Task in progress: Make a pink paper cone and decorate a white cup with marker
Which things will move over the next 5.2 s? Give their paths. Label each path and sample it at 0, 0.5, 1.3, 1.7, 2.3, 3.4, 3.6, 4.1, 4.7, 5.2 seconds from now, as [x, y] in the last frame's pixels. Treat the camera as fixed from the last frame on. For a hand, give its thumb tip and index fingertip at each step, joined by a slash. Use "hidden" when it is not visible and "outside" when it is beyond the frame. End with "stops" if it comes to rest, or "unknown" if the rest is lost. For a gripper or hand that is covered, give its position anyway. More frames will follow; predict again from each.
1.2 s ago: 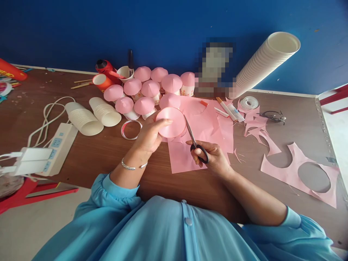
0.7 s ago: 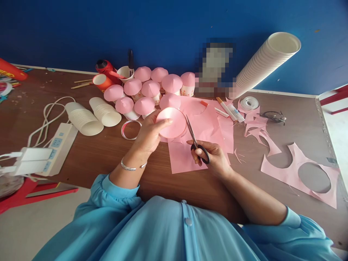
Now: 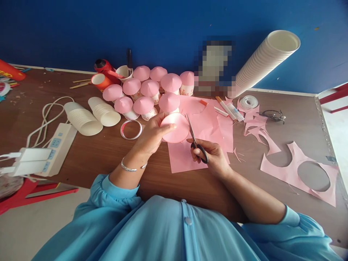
pink paper circle: [176, 128] [176, 129] [176, 129] [175, 129] [174, 128] [171, 128] [172, 128] [172, 122] [181, 118] [186, 109]
black-handled scissors: [195, 141] [195, 142] [195, 142] [194, 142] [194, 142] [193, 143] [194, 141] [214, 131] [246, 147] [210, 111]
left hand: [179, 125]/[179, 118] [180, 127]/[182, 119] [179, 126]/[181, 119] [178, 127]/[178, 121] [177, 126]/[176, 121] [176, 126]/[175, 121] [175, 127]/[171, 124] [175, 119]/[176, 115] [185, 116]/[178, 118] [194, 109]/[192, 101]
right hand: [193, 148]/[185, 141] [193, 148]/[185, 141] [193, 147]/[184, 142] [193, 148]/[184, 142] [193, 149]/[184, 144] [191, 149]/[184, 145] [192, 148]/[184, 143] [215, 136]/[205, 131] [258, 149]/[235, 145] [197, 121]/[199, 110]

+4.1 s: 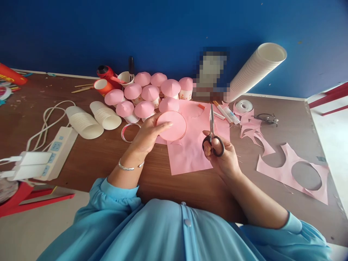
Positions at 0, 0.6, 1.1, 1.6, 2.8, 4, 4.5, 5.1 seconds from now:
pink paper circle: [172, 125] [180, 122] [185, 112] [193, 114] [192, 120] [181, 115] stops
black-handled scissors: [212, 133] [241, 148] [207, 115] [211, 113] [215, 115] [198, 139] stops
left hand: [174, 123]/[175, 119] [183, 120]/[178, 121] [192, 113]/[191, 105] [196, 114]/[193, 108] [191, 122]/[187, 124] [181, 116]/[171, 122] stops
right hand: [212, 138]/[202, 133] [252, 150]/[232, 146] [195, 124]/[196, 113] [200, 120]/[201, 112] [200, 123]/[204, 116] [194, 147]/[188, 139] stops

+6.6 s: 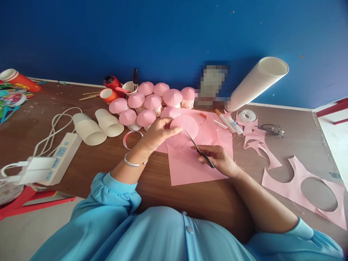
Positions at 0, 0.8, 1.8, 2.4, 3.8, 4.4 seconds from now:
left hand: [184, 128]/[170, 132] [182, 128]/[171, 132] [184, 128]/[174, 133] [184, 129]/[178, 132] [185, 128]/[182, 129] [181, 124]/[181, 124]
right hand: [196, 159]/[189, 150] [196, 159]/[190, 149] [195, 159]/[190, 149] [195, 160]/[189, 150] [195, 159]/[189, 149] [200, 152]/[197, 147]

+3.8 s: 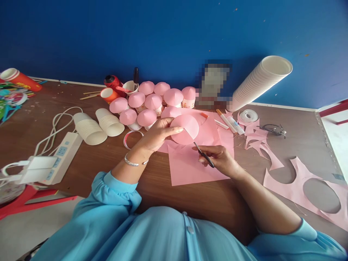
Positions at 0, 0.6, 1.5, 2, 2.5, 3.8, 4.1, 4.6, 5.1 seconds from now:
pink paper circle: [185, 128] [183, 124] [177, 134] [181, 130] [182, 134] [185, 140] [184, 139] [183, 138] [176, 139]
black-handled scissors: [201, 152] [198, 149] [205, 145] hidden hidden hidden hidden hidden [202, 138]
left hand: [185, 128]/[183, 129] [182, 124]/[181, 124] [175, 136]/[177, 130] [179, 133]/[180, 130] [184, 125]/[176, 132] [190, 134]/[184, 139] [189, 132]/[184, 138] [184, 132]/[186, 136] [171, 134]/[177, 133]
right hand: [196, 160]/[190, 150] [201, 152]/[198, 147] [217, 149]/[211, 145] [189, 143]/[191, 137] [189, 134]/[193, 136] [189, 134]/[193, 139] [189, 133]/[193, 139] [191, 133]/[192, 138] [183, 142]/[187, 146]

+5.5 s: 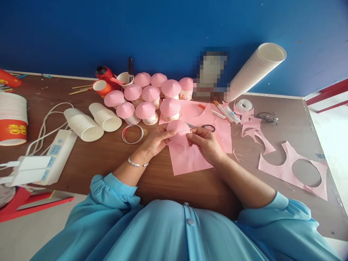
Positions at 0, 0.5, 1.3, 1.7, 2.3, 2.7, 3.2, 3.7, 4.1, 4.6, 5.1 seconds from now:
pink paper circle: [178, 132] [178, 132] [179, 132] [182, 133] [179, 133] [183, 141] [183, 140] [179, 137] [179, 136] [181, 143] [180, 152]
left hand: [177, 131]/[180, 130] [167, 125]/[170, 127] [168, 128]/[166, 126] [172, 130]/[169, 129] [174, 134]/[174, 124] [179, 144]/[180, 130] [180, 144]/[184, 131] [180, 133]/[180, 130] [175, 135]/[171, 136] [177, 139]/[172, 141] [183, 148]/[175, 150]
right hand: [187, 134]/[190, 138] [186, 137]/[188, 141] [189, 138]/[187, 142] [191, 137]/[191, 143] [192, 139]/[189, 145] [190, 140]/[189, 146] [190, 140]/[190, 142] [190, 137]/[189, 139] [189, 137]/[191, 141] [188, 139]/[192, 143] [182, 148]/[186, 150]

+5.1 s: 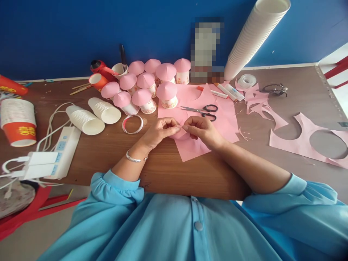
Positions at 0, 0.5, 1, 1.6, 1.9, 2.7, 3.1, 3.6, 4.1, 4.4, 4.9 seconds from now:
pink paper circle: [180, 133] [181, 132] [181, 126] [178, 130] [179, 132] [179, 122] [176, 120] [178, 116] [178, 117] [177, 127] [182, 139]
left hand: [183, 128]/[175, 132] [183, 123]/[177, 130] [179, 119]/[174, 125] [181, 124]/[174, 129] [182, 130]/[175, 132] [182, 129]/[185, 121] [175, 119]/[179, 120] [179, 120]/[181, 122] [178, 120]/[182, 121] [175, 117]/[174, 117] [186, 139]/[184, 125]
right hand: [181, 127]/[186, 131] [184, 119]/[191, 134] [183, 119]/[191, 128] [181, 123]/[189, 131] [182, 124]/[186, 131] [188, 116]/[191, 124] [183, 124]/[188, 129] [182, 124]/[187, 129] [186, 119]/[187, 128] [183, 125]/[190, 132] [192, 138]/[196, 138]

